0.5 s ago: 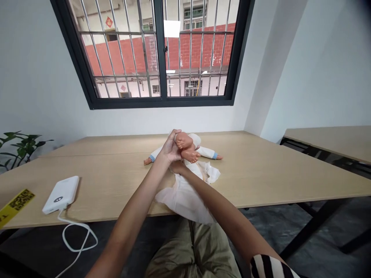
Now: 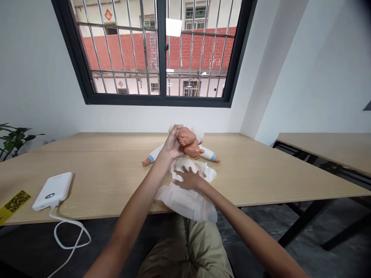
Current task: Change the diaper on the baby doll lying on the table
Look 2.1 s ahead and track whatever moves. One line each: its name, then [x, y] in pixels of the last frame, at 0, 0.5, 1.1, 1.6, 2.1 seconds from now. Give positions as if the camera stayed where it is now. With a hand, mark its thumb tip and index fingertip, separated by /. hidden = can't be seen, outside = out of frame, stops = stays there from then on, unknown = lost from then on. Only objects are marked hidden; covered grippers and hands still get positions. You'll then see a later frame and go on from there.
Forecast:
baby doll in white outfit: [185, 151] [182, 159] stops
left hand: [183, 125]/[179, 136] [179, 168]/[187, 175] [181, 178]/[187, 184] [168, 179]/[166, 170] [165, 183]/[174, 184]
right hand: [172, 179]/[174, 170] [196, 184]/[190, 177] [199, 173]/[201, 170] [208, 174]/[209, 175] [200, 194]/[188, 188]

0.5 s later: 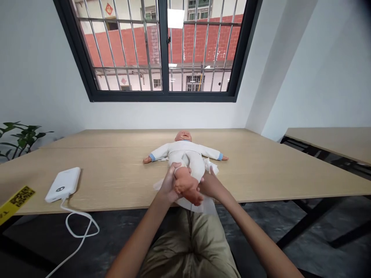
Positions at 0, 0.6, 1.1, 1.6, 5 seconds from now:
white disposable diaper: [187, 189] [187, 189] [187, 189] [184, 188] [188, 161]
left hand: [181, 164]/[189, 170] [184, 174]/[190, 180] [171, 175]/[169, 166] [167, 179]/[177, 180] [200, 173]/[210, 169]
right hand: [198, 180]/[193, 173] [202, 169]/[204, 166] [211, 171]/[212, 171] [203, 190]/[190, 184] [209, 155]/[210, 155]

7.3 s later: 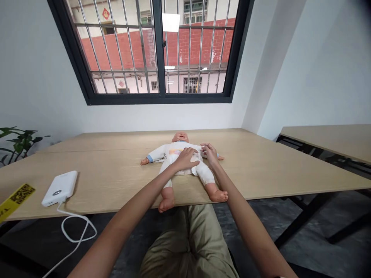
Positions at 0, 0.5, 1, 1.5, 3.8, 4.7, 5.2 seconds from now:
left hand: [198, 162]/[199, 155] [203, 159]/[198, 162] [194, 155]/[194, 151] [186, 149]/[187, 148] [160, 159]/[152, 159] [172, 153]/[168, 155] [170, 149]/[169, 154]
right hand: [203, 146]/[202, 146] [203, 147]/[205, 145] [194, 150]/[194, 148] [192, 152]/[192, 150] [200, 145]/[199, 149] [166, 158]/[167, 156] [170, 152]/[170, 152]

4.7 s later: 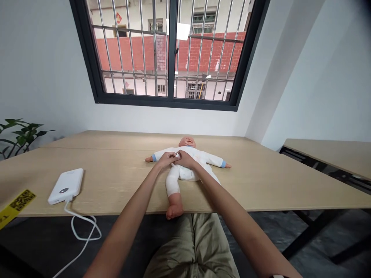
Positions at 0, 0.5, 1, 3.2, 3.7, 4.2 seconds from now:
left hand: [182, 158]/[177, 160] [180, 154]/[177, 158] [181, 158]/[180, 157] [184, 161]/[179, 161] [184, 165]/[179, 164] [187, 161]/[179, 162]
right hand: [175, 162]/[175, 160] [179, 156]/[178, 156] [182, 154]/[181, 154] [199, 155]/[199, 154] stops

